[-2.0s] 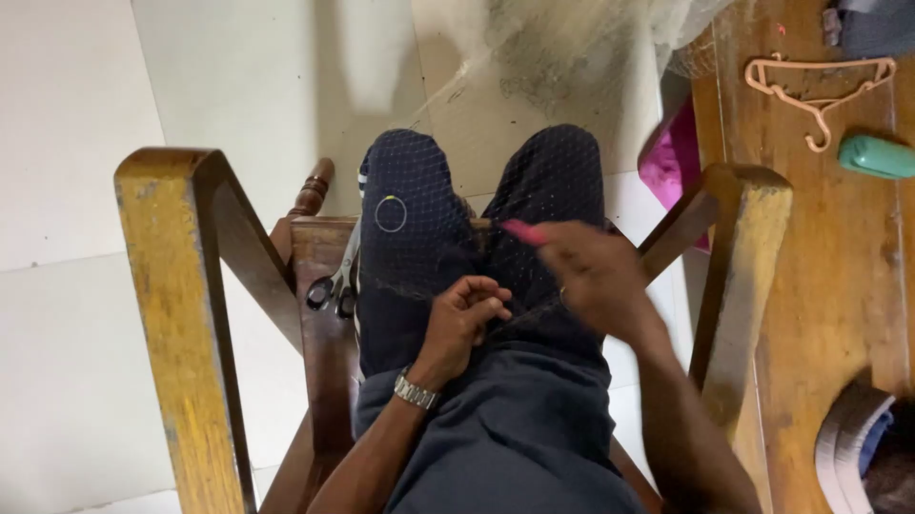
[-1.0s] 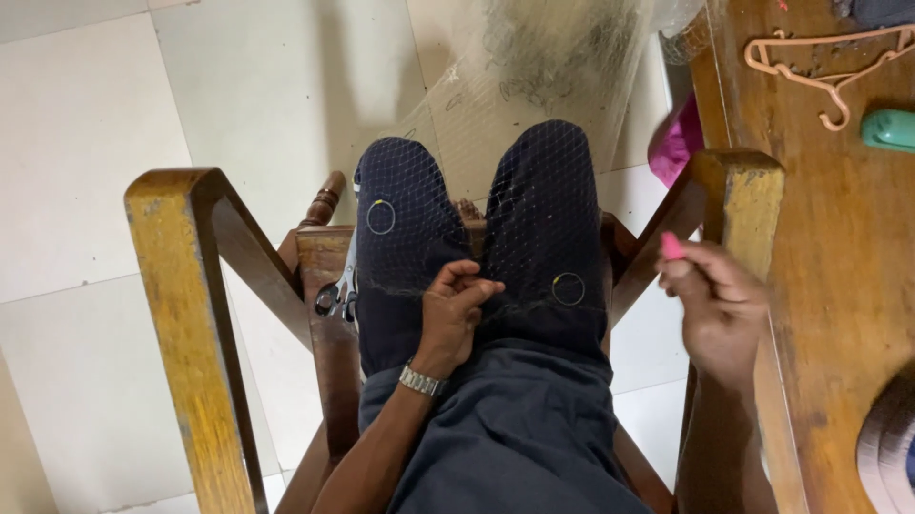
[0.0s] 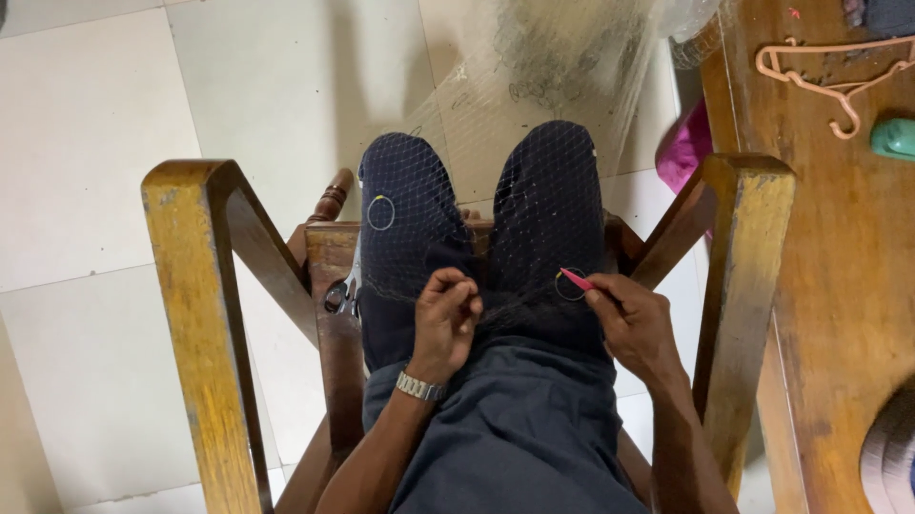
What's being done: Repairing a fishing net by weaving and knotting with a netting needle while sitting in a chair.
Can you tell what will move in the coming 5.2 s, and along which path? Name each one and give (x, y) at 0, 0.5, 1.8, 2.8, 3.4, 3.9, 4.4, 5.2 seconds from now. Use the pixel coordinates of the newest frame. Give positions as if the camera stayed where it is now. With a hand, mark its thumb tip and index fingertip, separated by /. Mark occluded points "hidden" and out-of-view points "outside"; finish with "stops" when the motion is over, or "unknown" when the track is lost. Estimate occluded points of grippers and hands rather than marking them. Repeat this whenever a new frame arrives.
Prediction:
pink netting needle: (580, 281) (541, 309) (544, 383) (537, 396) (533, 388) (560, 290) (537, 273) (473, 307)
left hand: (468, 286)/(459, 276) (454, 277)/(463, 266) (475, 292)/(479, 278) (476, 263)/(477, 254) (492, 275)/(485, 272) (490, 294)/(483, 280) (495, 299)/(490, 283) (505, 320)/(505, 284)
right hand: (590, 289)/(582, 281) (539, 316)/(535, 306) (536, 370)/(529, 369) (533, 379)/(523, 372) (528, 369)/(521, 366) (565, 293)/(549, 279) (553, 270)/(546, 272) (484, 297)/(475, 290)

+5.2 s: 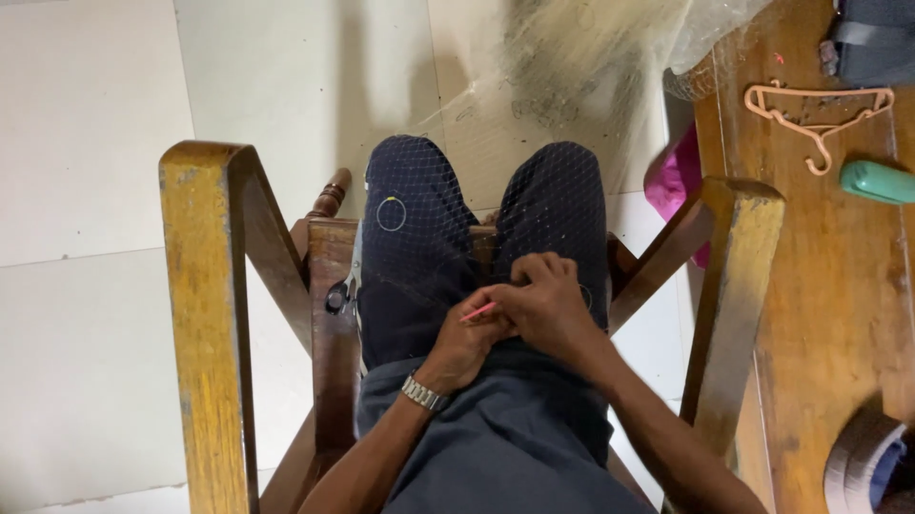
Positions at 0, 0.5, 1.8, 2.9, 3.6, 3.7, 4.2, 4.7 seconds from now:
pink netting needle: (485, 308) (496, 376) (563, 267) (577, 286) (576, 289) (576, 289) (542, 286) (519, 327)
left hand: (511, 323)/(512, 289) (508, 309)/(515, 295) (509, 309)/(517, 293) (507, 307)/(506, 294) (516, 314)/(513, 283) (519, 312)/(519, 291) (498, 297)/(504, 296) (504, 294)/(502, 294)
right hand: (496, 298)/(487, 292) (492, 378)/(476, 381) (572, 257)/(569, 249) (587, 280)/(580, 271) (587, 281)/(579, 270) (584, 280)/(576, 271) (550, 297)/(534, 294) (535, 346)/(514, 333)

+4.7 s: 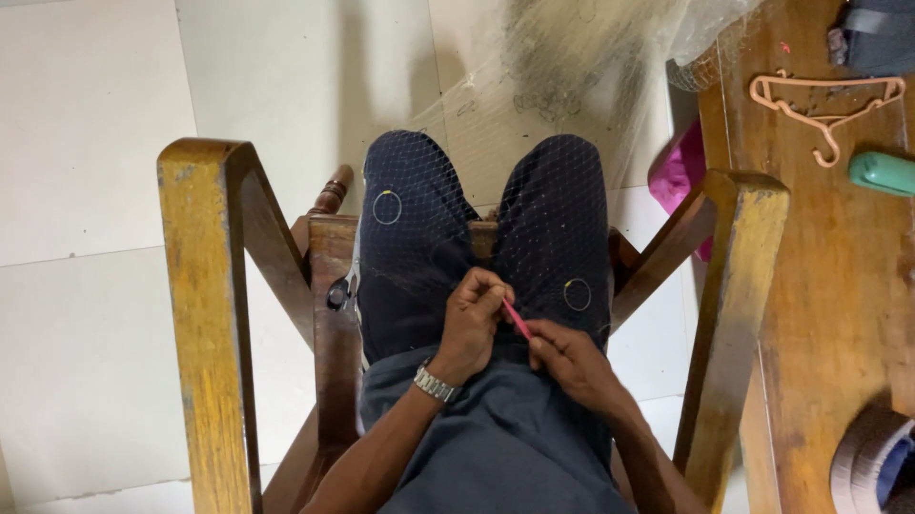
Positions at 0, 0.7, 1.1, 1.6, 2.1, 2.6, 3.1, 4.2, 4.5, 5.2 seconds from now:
pink netting needle: (519, 321) (530, 310) (529, 306) (630, 282) (675, 271) (666, 258) (552, 275) (457, 346) (392, 445) (327, 455)
left hand: (503, 288)/(501, 288) (505, 288)/(503, 288) (506, 290)/(505, 292) (502, 288)/(499, 286) (501, 294)/(497, 293) (502, 292)/(497, 289) (496, 293)/(498, 292) (490, 309)/(491, 315) (505, 294)/(506, 301) (513, 294)/(516, 300)
right hand: (534, 340)/(513, 327) (544, 328)/(530, 326) (533, 322)/(542, 335) (621, 285)/(609, 296) (672, 274)/(681, 257) (661, 250)/(656, 244) (567, 272)/(562, 274) (482, 312)/(482, 302) (421, 411)/(397, 411) (357, 409)/(351, 425)

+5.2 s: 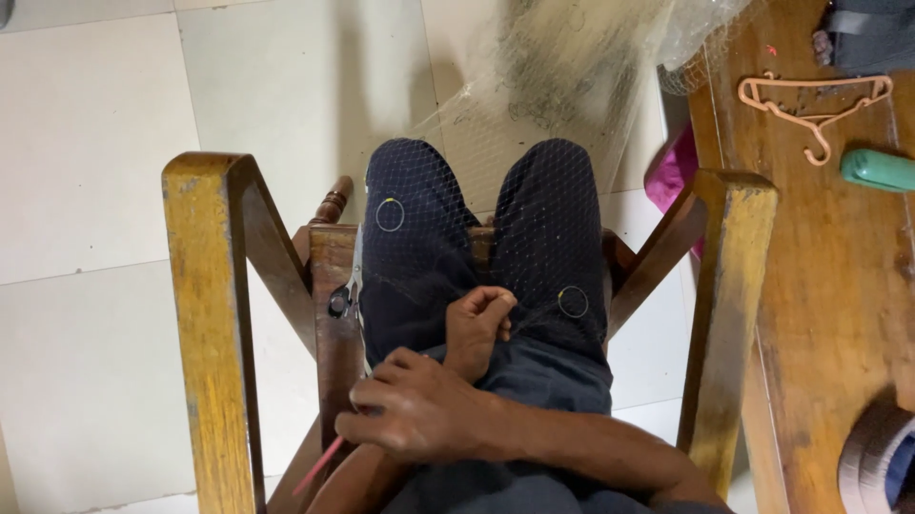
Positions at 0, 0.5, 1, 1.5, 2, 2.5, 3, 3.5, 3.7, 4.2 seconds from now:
pink netting needle: (329, 454) (308, 409) (540, 249) (541, 308) (497, 285) (475, 258) (555, 259) (526, 334) (529, 333) (447, 499)
left hand: (510, 297)/(514, 303) (510, 300)/(517, 308) (511, 311)/(511, 310) (511, 310)/(511, 307) (517, 308)/(516, 306) (515, 301)/(513, 304) (515, 304)/(517, 303) (516, 305)/(520, 304) (517, 307)/(520, 308) (515, 317)/(517, 322)
right hand: (358, 409)/(353, 424) (343, 379)/(329, 385) (565, 254)/(550, 250) (565, 310)/(558, 303) (525, 303)/(518, 278) (476, 271)/(472, 267) (556, 269)/(536, 270) (524, 333)/(510, 324) (528, 339)/(512, 334) (459, 488)/(443, 488)

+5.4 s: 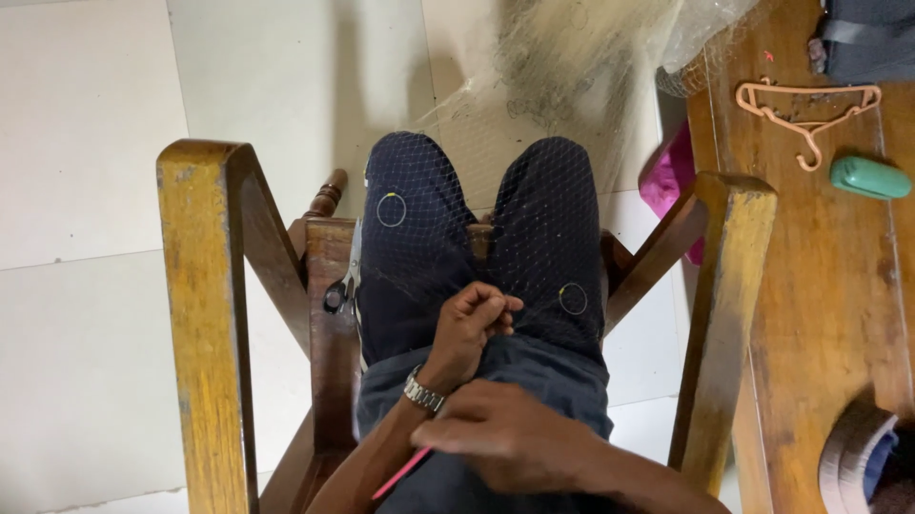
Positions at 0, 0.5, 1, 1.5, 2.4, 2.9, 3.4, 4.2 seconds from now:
pink netting needle: (410, 465) (568, 279) (509, 301) (500, 311) (337, 297) (466, 256) (477, 171) (464, 163)
translucent fishing net: (510, 171) (508, 171) (509, 172) (510, 173) (511, 174) (511, 168) (519, 125) (517, 119)
left hand: (502, 300)/(504, 308) (499, 297)/(501, 302) (495, 295)/(497, 297) (495, 297)/(498, 300) (521, 306)/(517, 304) (496, 308)/(500, 288) (456, 242)/(458, 230) (507, 240)/(508, 248)
right hand: (453, 432)/(416, 433) (584, 275)/(561, 278) (536, 288)/(523, 283) (506, 311)/(505, 306) (357, 292)/(345, 290) (492, 244)/(477, 242) (511, 165)/(489, 159) (502, 154)/(475, 157)

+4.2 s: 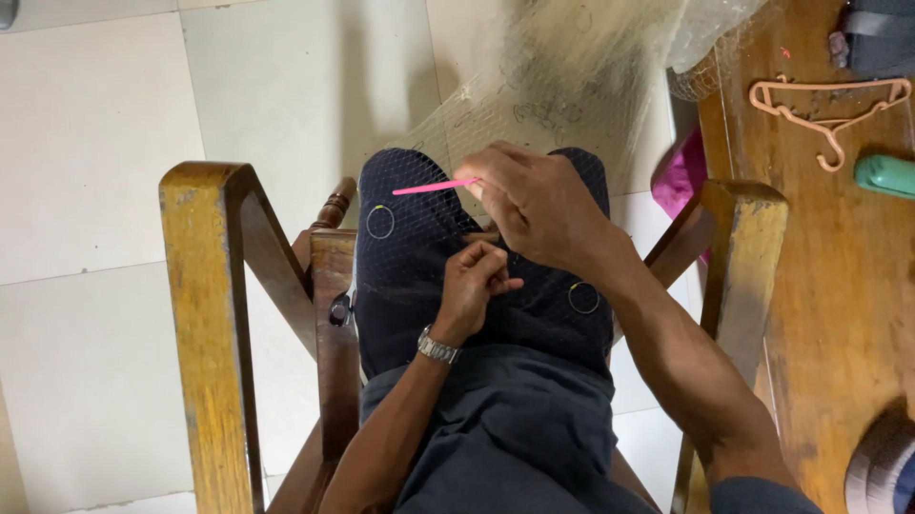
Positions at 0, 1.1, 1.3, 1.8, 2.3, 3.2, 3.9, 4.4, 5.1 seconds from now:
pink netting needle: (446, 186) (502, 291) (536, 268) (542, 285) (488, 307) (345, 409) (343, 476) (330, 441) (330, 435)
translucent fishing net: (512, 131) (506, 178) (508, 179) (511, 183) (499, 181) (516, 183) stops
left hand: (505, 253)/(505, 261) (522, 333)/(523, 337) (525, 339)/(525, 344) (544, 358)/(541, 360) (535, 352)/(532, 359) (484, 318)/(490, 319) (490, 332)/(484, 325) (493, 335)/(492, 330) (489, 330)/(486, 325)
right hand: (484, 176)/(458, 180) (526, 319)/(509, 308) (557, 278)/(545, 262) (576, 284)/(565, 284) (507, 298)/(486, 284) (368, 393)/(360, 397) (373, 448)/(361, 450) (376, 420)/(342, 425) (362, 407)/(344, 419)

